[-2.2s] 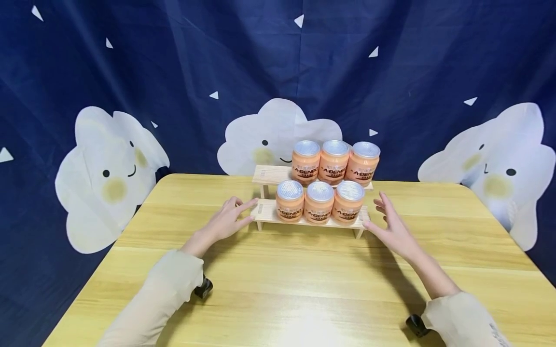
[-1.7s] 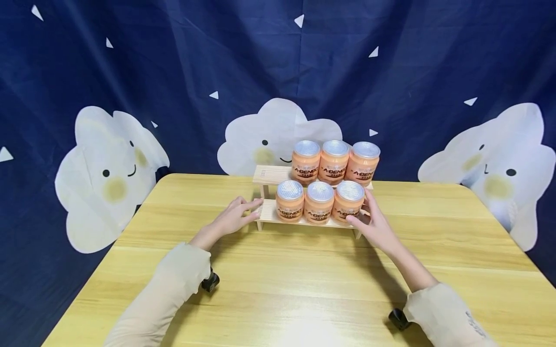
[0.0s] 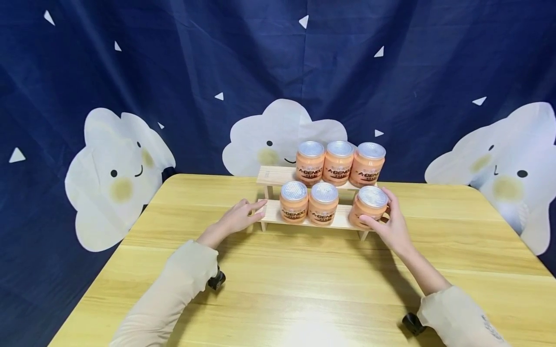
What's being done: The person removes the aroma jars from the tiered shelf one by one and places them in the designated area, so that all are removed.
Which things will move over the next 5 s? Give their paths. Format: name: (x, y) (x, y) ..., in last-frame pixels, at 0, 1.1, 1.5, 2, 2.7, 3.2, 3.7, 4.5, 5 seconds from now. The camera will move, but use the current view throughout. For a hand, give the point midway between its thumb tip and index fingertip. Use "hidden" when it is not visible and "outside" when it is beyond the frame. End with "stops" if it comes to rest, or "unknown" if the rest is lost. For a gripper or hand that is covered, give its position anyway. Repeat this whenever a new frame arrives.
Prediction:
orange aroma jar with silver lid: (368, 207) (397, 207) (394, 206) (392, 204) stops
right hand: (372, 202) (402, 200) (400, 199) (397, 197) (397, 192) (408, 192) (404, 197) (350, 202) (328, 199)

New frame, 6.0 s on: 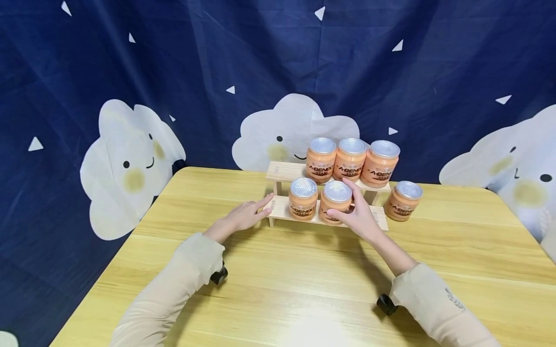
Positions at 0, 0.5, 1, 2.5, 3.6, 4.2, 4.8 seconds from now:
orange aroma jar with silver lid: (335, 202) (351, 205) (370, 208) (438, 216) (436, 211) stops
right hand: (336, 194) (352, 197) (373, 200) (444, 207) (443, 203) (440, 198) (441, 197)

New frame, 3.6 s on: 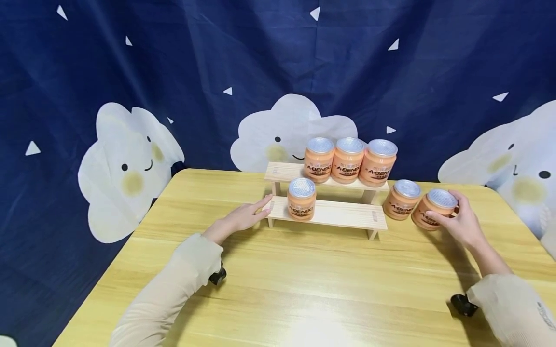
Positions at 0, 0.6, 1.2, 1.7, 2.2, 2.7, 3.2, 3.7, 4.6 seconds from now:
orange aroma jar with silver lid: (301, 200) (301, 200) (301, 200) (301, 200) (301, 200) (301, 200) (301, 200) (301, 200) (313, 202)
right hand: (442, 201) (438, 197) (440, 195) (438, 191) (419, 187) (363, 196) (323, 199) (302, 193) (310, 194)

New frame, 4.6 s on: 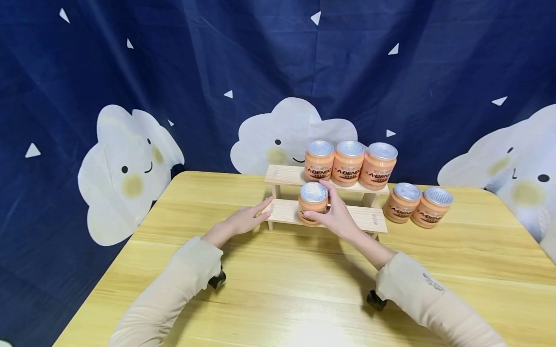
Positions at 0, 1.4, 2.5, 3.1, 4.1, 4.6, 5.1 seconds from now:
orange aroma jar with silver lid: (313, 204) (379, 210) (450, 220) (468, 219) (464, 213) stops
right hand: (311, 197) (383, 203) (459, 211) (476, 210) (469, 204) (477, 185) (451, 160)

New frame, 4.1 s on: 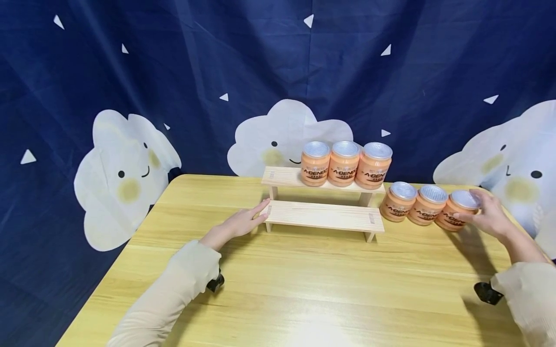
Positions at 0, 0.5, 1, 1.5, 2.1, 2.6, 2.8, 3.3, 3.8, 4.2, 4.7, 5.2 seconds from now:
orange aroma jar with silver lid: (374, 166) (374, 166) (374, 166) (374, 166) (374, 166) (382, 173) (387, 178) (399, 191) (407, 209) (407, 219) (405, 224) (405, 223)
right hand: (464, 202) (471, 183) (444, 159) (391, 158) (379, 157) (388, 165) (394, 171) (405, 183) (412, 204) (411, 212) (410, 218) (412, 217)

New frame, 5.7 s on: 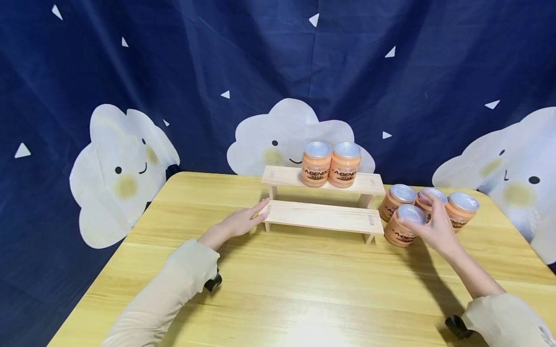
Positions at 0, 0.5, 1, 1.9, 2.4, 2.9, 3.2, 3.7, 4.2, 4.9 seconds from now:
orange aroma jar with silver lid: (345, 165) (345, 165) (344, 165) (362, 169) (398, 174) (435, 186) (453, 193) (459, 208) (449, 219) (438, 230)
right hand: (411, 205) (380, 179) (355, 159) (368, 160) (406, 165) (446, 176) (464, 182) (471, 198) (456, 211) (443, 223)

